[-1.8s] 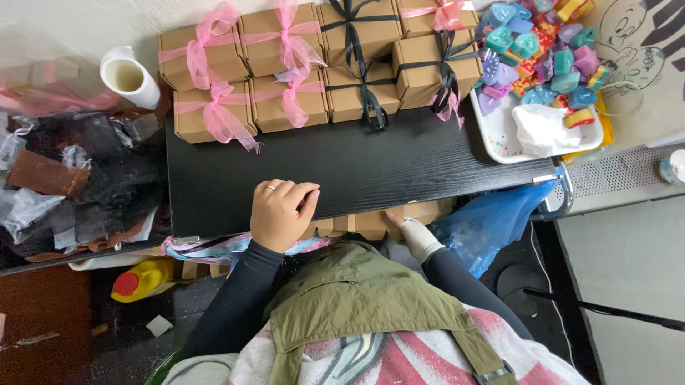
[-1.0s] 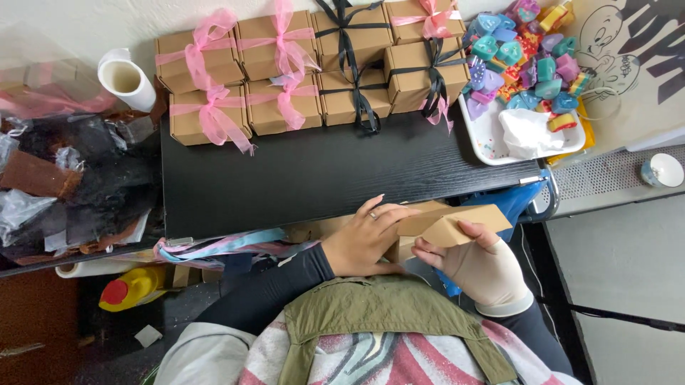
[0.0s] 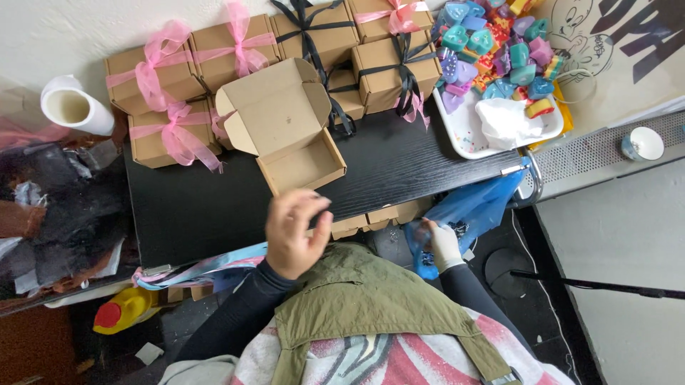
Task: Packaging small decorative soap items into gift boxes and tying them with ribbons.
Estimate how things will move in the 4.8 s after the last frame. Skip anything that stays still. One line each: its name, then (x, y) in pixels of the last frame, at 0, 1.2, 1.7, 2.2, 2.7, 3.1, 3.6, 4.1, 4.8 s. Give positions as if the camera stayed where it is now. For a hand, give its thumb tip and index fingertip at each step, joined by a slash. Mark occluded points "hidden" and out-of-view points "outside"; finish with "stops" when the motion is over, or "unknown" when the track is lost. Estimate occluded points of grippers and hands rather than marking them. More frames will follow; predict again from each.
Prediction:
bunch of blue, black and white shredded paper: hidden (409, 223) (422, 218) (413, 238) (497, 217) (461, 221) (569, 202) (390, 228) (349, 212)
blue plastic bag: (471, 216) (465, 216) (468, 214) (455, 217) (443, 222) (439, 231) (441, 226) (462, 208) (462, 208)
left hand: (329, 215)/(323, 199) (401, 234)/(396, 206) (405, 242)/(401, 226) (402, 240)/(399, 234) (392, 241)/(395, 221) (404, 251)/(412, 218) (391, 243)/(398, 230) (376, 185)/(414, 208) (345, 188)/(355, 170)
right hand: (428, 221)/(421, 221) (409, 235)/(404, 216) (422, 224)/(418, 210) (430, 242)/(411, 221) (483, 216)/(481, 214) (440, 227)/(438, 223) (580, 205)/(560, 224) (385, 229)/(390, 215) (352, 240)/(329, 213)

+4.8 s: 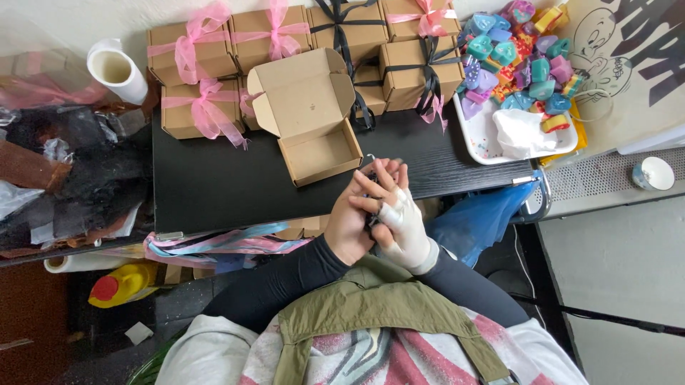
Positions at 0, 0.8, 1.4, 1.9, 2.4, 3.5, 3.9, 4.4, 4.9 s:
open cardboard gift box: (310, 124) (310, 124) (352, 150) (352, 149) (351, 146) (349, 144) (344, 142) (334, 140) (327, 138)
bunch of blue, black and white shredded paper: (374, 203) (335, 140) (351, 175) (347, 178) (347, 174) (344, 174) (347, 174) (338, 171) (338, 171)
left hand: (371, 181)/(383, 164) (338, 127)/(333, 122) (340, 196)/(327, 177) (342, 211)/(320, 191) (343, 204)/(330, 179) (346, 211)/(334, 184) (334, 205)/(326, 198) (330, 202)/(324, 197) (326, 198)/(317, 192)
right hand: (374, 231)/(355, 201) (354, 206)/(352, 169) (374, 210)/(376, 196) (364, 219)/(368, 192) (361, 212)/(367, 184) (352, 205)/(356, 167) (403, 159)/(406, 153) (389, 85)/(415, 48) (430, 97)/(440, 105)

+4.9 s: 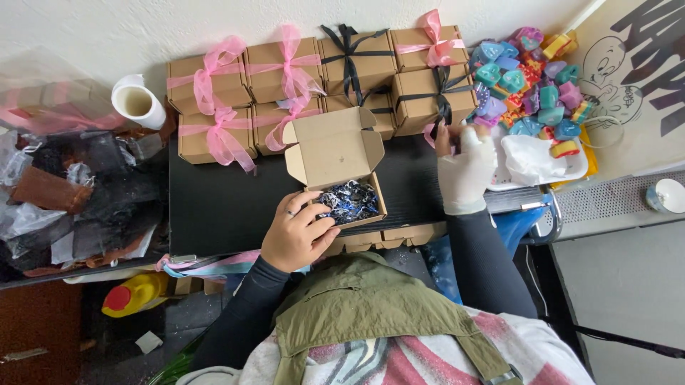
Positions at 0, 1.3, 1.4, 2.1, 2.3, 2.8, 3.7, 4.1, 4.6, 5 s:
closed gift box with black ribbon: (433, 98) (433, 98) (433, 98) (433, 98) (433, 98) (446, 93) (433, 99) stops
red and yellow star soap: hidden hidden hidden hidden hidden hidden hidden hidden (510, 122) (491, 170)
left hand: (337, 229)/(328, 224) (336, 232)/(330, 225) (336, 231)/(330, 225) (335, 231)/(330, 223) (339, 232)/(331, 207) (416, 126)/(444, 90) (357, 225)/(369, 184) (349, 229)/(355, 216) (353, 226)/(357, 215) (354, 228)/(358, 216)
right hand: (440, 128)/(449, 135) (422, 141)/(438, 145) (424, 134)/(436, 127) (426, 141)/(437, 139) (417, 130)/(425, 133) (419, 130)/(425, 130) (510, 169)/(539, 147) (524, 153)/(535, 153) (500, 149)/(506, 118) (496, 172)/(518, 147)

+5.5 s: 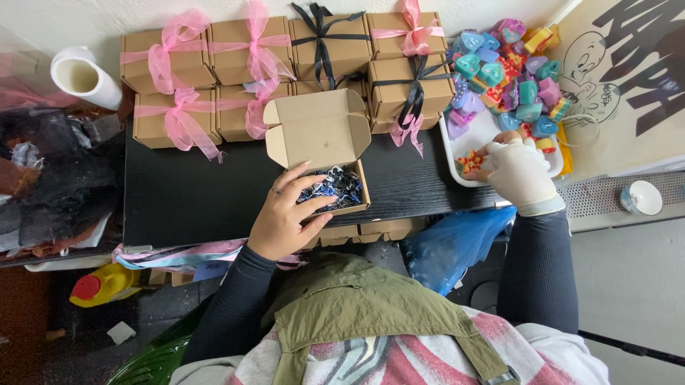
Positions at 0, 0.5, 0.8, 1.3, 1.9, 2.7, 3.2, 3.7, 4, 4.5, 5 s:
white wiping tissue: hidden (505, 174) (469, 190) (397, 221) (370, 206) (372, 260) (367, 260) (495, 193) (557, 192) (401, 223) (370, 215)
red and yellow star soap: (470, 163) (478, 165) (387, 221) (354, 223) (352, 223) (334, 212) (368, 225) (260, 184) (254, 190) (243, 197) (243, 197)
light blue heart soap: (498, 147) (498, 147) (498, 147) (498, 147) (498, 147) (498, 147) (498, 147) (498, 147) (505, 147) (362, 245) (335, 236)
left hand: (329, 217)/(331, 201) (337, 217)/(332, 189) (381, 251)/(393, 211) (364, 247)/(360, 203) (365, 238)/(353, 195) (353, 230)/(331, 190) (379, 244)/(370, 204) (283, 200)/(258, 178) (272, 202)/(247, 187) (334, 239)/(339, 198) (338, 252)/(345, 201)
right hand: (470, 179)/(481, 153) (469, 177)/(486, 158) (378, 240)/(382, 211) (393, 241)/(383, 200) (375, 229)/(385, 229) (384, 247)/(375, 230) (403, 224)/(357, 208) (495, 163)/(491, 163) (488, 149)/(525, 153) (392, 254)/(364, 234) (368, 246)/(377, 181)

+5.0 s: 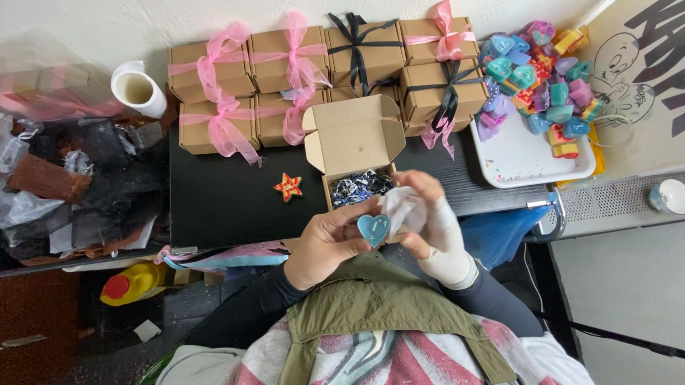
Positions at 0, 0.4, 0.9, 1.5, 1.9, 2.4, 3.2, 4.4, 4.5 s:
white wiping tissue: (404, 210) (389, 226) (381, 218) (385, 284) (475, 197) (525, 103) hidden (402, 263) (410, 244)
light blue heart soap: (374, 229) (365, 235) (357, 240) (377, 254) (300, 211) (268, 199) (272, 203) stops
teal heart soap: (523, 76) (523, 76) (523, 76) (523, 76) (523, 76) (536, 62) (422, 278) (379, 254) (385, 266)
left hand: (367, 247)/(373, 197) (368, 251)/(365, 202) (363, 247)/(354, 213) (374, 285)/(382, 236) (317, 226)/(301, 196) (281, 209)/(261, 190) (391, 263)/(411, 241) (397, 267)/(380, 224) (401, 285)/(385, 235)
right hand: (401, 240)/(411, 176) (380, 233)/(381, 215) (393, 212)/(390, 189) (393, 258)/(353, 226) (461, 166)/(464, 181) (518, 72)/(545, 42) (415, 284)/(394, 265) (411, 261)/(407, 249) (411, 252)/(407, 229)

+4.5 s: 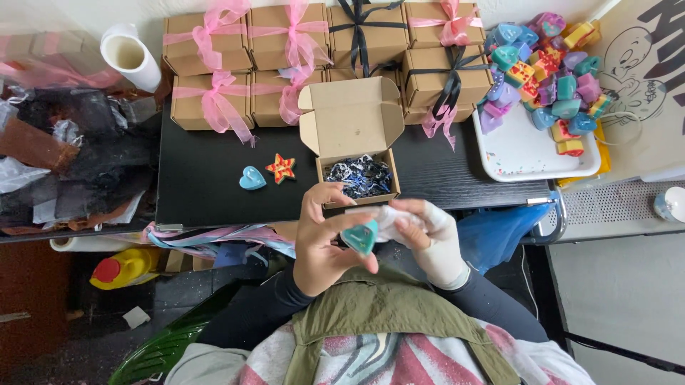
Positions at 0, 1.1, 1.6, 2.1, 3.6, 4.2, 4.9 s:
white wiping tissue: (392, 224) (453, 188) (520, 143) (528, 137) stops
teal heart soap: (360, 236) (337, 216) (297, 192) stops
black organza pouch: hidden hidden hidden hidden (160, 135) (123, 116) (71, 107)
left hand: (380, 262)/(366, 211) (363, 246)/(347, 199) (315, 207)/(285, 172) (162, 160)/(168, 143) (163, 133)/(153, 113) (138, 122)/(109, 116) (84, 91)/(73, 92)
right hand: (394, 234)/(392, 211) (465, 204)/(489, 175) (520, 140)/(539, 133) (449, 146)/(454, 155) (436, 146)/(439, 149) stops

